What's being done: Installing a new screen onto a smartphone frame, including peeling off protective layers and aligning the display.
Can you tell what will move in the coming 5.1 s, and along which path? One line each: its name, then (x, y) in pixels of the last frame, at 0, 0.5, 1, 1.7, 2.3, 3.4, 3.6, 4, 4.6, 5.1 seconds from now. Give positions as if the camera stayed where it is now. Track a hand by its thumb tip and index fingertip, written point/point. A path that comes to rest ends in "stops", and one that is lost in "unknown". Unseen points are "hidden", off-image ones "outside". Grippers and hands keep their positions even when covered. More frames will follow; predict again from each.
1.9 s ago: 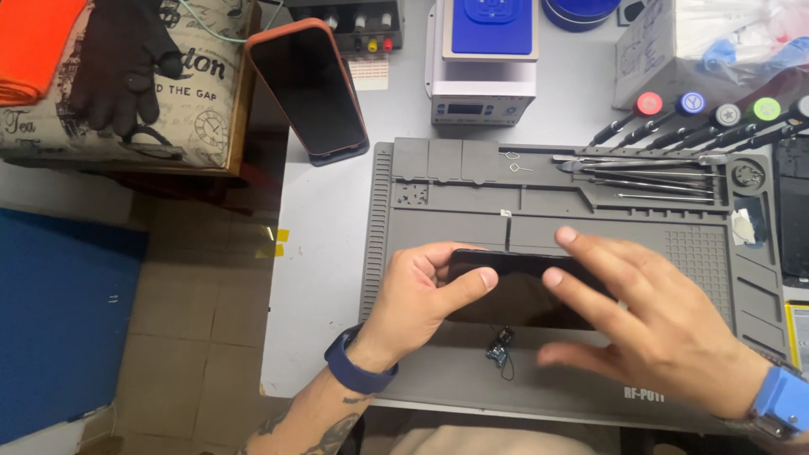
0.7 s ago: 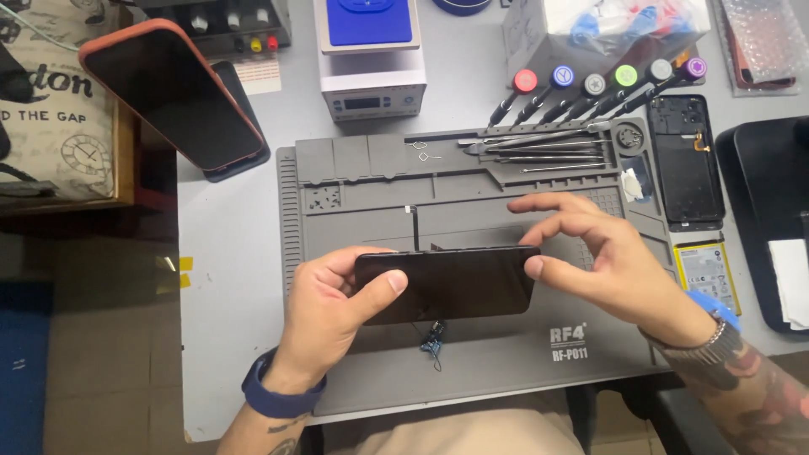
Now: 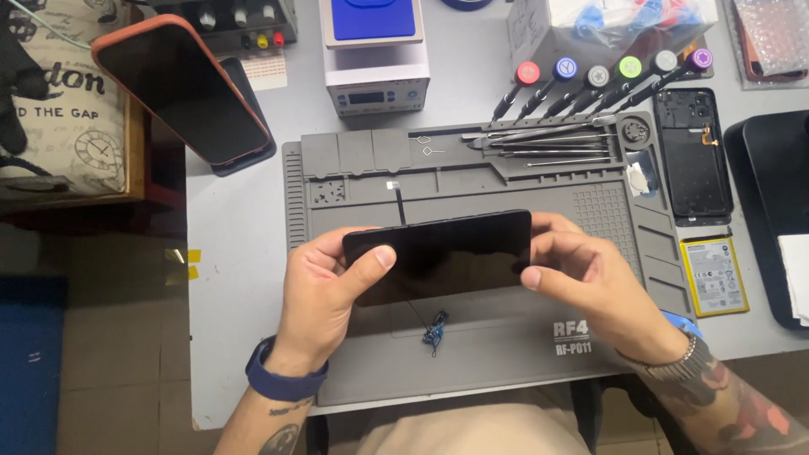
opened Samsung smartphone with black screen: (437, 258) (460, 252) (447, 246) (447, 241) (442, 236) (441, 240) (449, 249) (455, 266) (468, 258) (452, 279)
left hand: (389, 252)/(389, 239) (405, 274)/(402, 249) (403, 283)/(392, 261) (406, 284)/(398, 261) (402, 278)/(394, 254) (400, 281)/(394, 255) (401, 284)/(398, 256) (406, 293)/(407, 265) (325, 268)/(332, 246) (416, 314)/(404, 321)
right hand: (525, 275)/(531, 273) (534, 220)/(544, 232) (514, 208)/(503, 211) (484, 212)/(512, 238) (479, 223)/(489, 245) (494, 291)/(506, 291) (516, 258)/(506, 257) (482, 267)/(478, 270) (505, 271)/(509, 246) (498, 289)/(498, 262)

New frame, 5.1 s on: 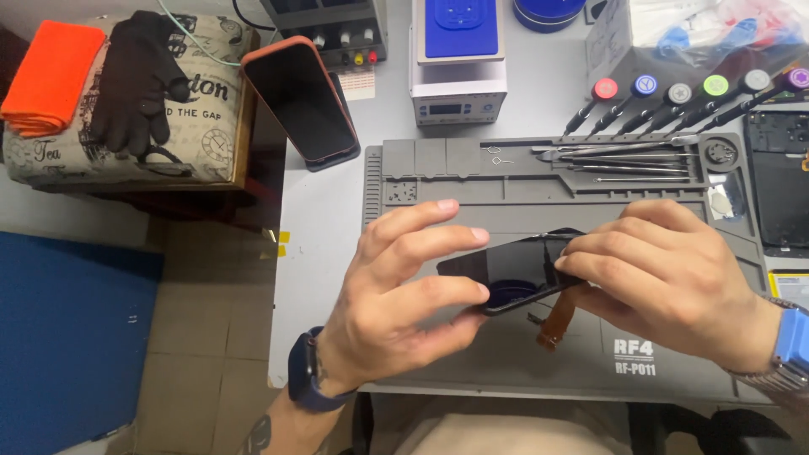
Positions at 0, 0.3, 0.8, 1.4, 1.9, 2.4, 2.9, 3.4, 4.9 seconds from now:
opened Samsung smartphone with black screen: (521, 270) (516, 271) (534, 265) (558, 217) (563, 264) (529, 272) (512, 272) (512, 273) (514, 263)
left hand: (485, 297)/(475, 298) (480, 298)/(472, 301) (423, 279)/(423, 193) (499, 274)/(510, 237) (444, 281)/(448, 257) (469, 300)/(462, 289) (508, 346)/(493, 291) (515, 359)/(501, 293) (470, 299)/(453, 290)
right hand: (564, 287)/(566, 261) (562, 289)/(560, 264) (564, 280)/(573, 260) (583, 256)/(588, 247) (586, 282)/(590, 283) (542, 285)/(551, 283) (524, 283)/(534, 285) (528, 283)/(546, 290) (638, 340)/(639, 341)

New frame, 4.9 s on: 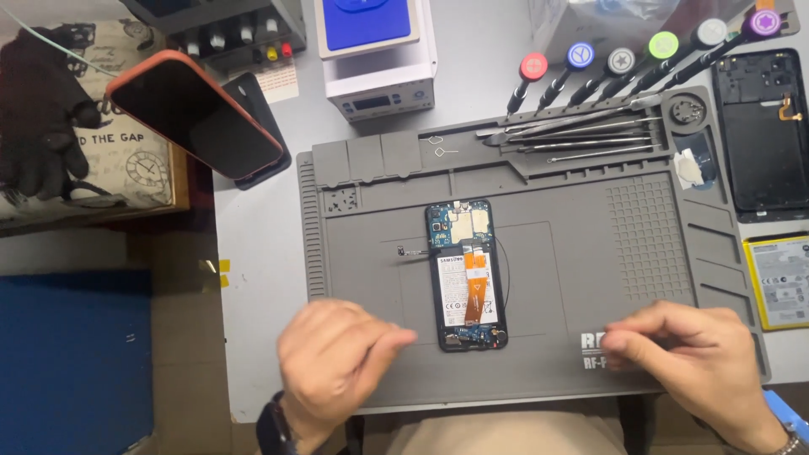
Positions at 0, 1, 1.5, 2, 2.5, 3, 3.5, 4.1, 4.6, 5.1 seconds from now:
small thin pry pick: hidden hidden hidden (529, 238) (506, 243) (486, 247) (469, 250) (482, 259) (438, 272) hidden
left hand: (412, 328)/(392, 321) (374, 254)/(370, 241) (455, 339)/(445, 300) (486, 363)/(466, 272) (495, 381)/(478, 320) (500, 393)/(479, 318) (500, 394)/(477, 316) (486, 371)/(475, 321) (433, 283)/(424, 273) (401, 319)/(400, 316)

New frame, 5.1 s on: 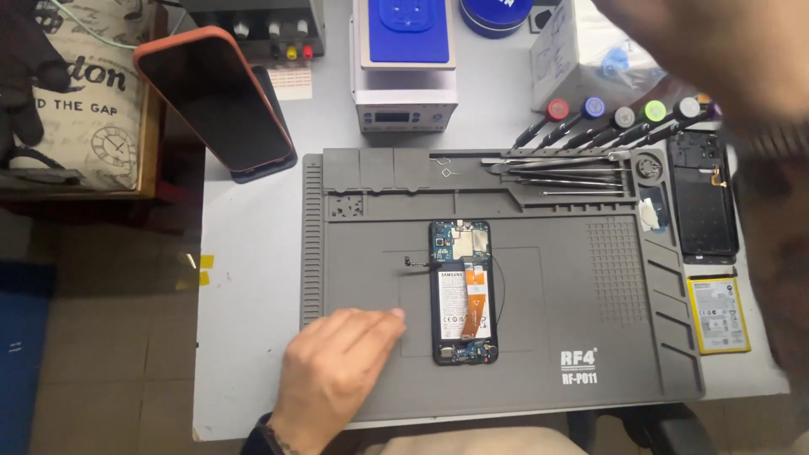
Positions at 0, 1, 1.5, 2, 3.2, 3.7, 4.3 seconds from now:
left hand: (399, 325)/(399, 322) (470, 369)/(449, 309) (437, 360)/(441, 221) (437, 359)/(442, 223) (444, 362)/(449, 253) (459, 348)/(455, 245) (473, 338)/(460, 238)
right hand: (613, 4)/outside (513, 258)/(484, 237) (497, 352)/(505, 213) (489, 363)/(494, 228) (466, 266)/(458, 231) (490, 308)/(477, 239) (482, 305)/(468, 237)

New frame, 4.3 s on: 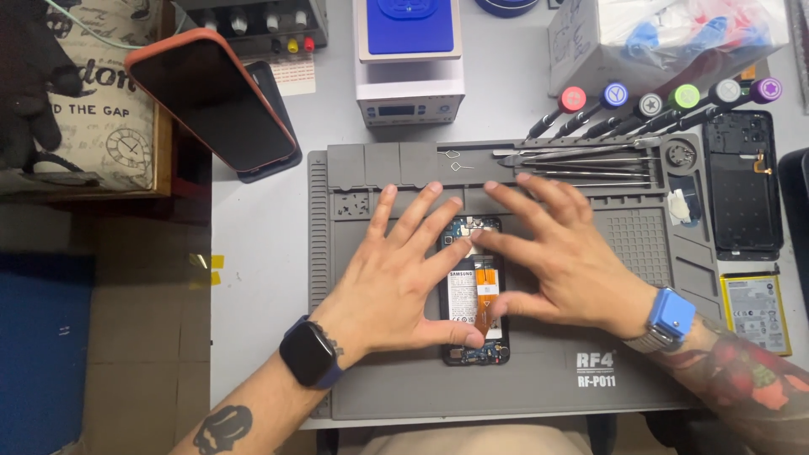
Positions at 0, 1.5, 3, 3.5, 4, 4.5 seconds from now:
left hand: (483, 345)/(470, 240) (447, 369)/(452, 239) (464, 365)/(455, 358) (457, 369)/(447, 359) (460, 370)/(450, 362) (472, 373)/(458, 348)
right hand: (492, 310)/(479, 237) (508, 374)/(502, 248) (519, 248)/(527, 265) (509, 249)/(521, 260) (509, 252)/(519, 262) (509, 255)/(523, 267)

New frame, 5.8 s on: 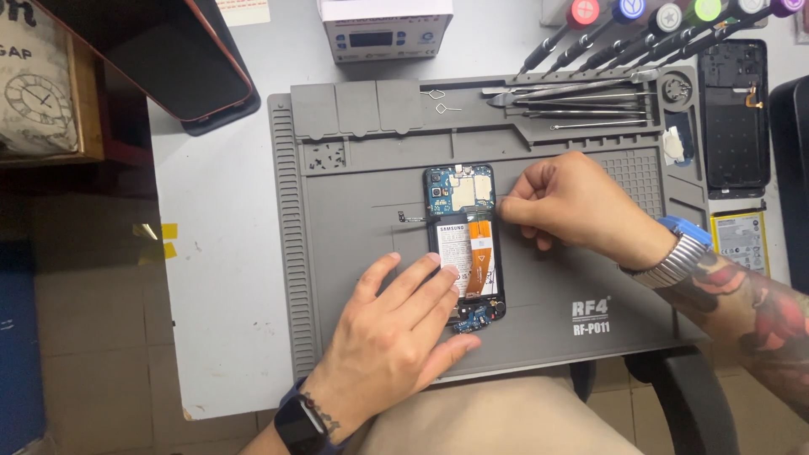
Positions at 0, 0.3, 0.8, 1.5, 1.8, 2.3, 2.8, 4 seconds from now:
left hand: (479, 336)/(453, 292) (478, 335)/(453, 294) (481, 337)/(457, 288) (484, 338)/(455, 292) (484, 339)/(456, 289) (487, 340)/(456, 291) (484, 343)/(461, 321) (474, 321)/(469, 319)
right hand: (503, 210)/(519, 223) (502, 211)/(520, 227) (503, 232)/(520, 246) (505, 259)/(523, 273) (504, 231)/(523, 244) (512, 288)/(527, 302) (512, 289)/(525, 300) (524, 296)/(524, 294)

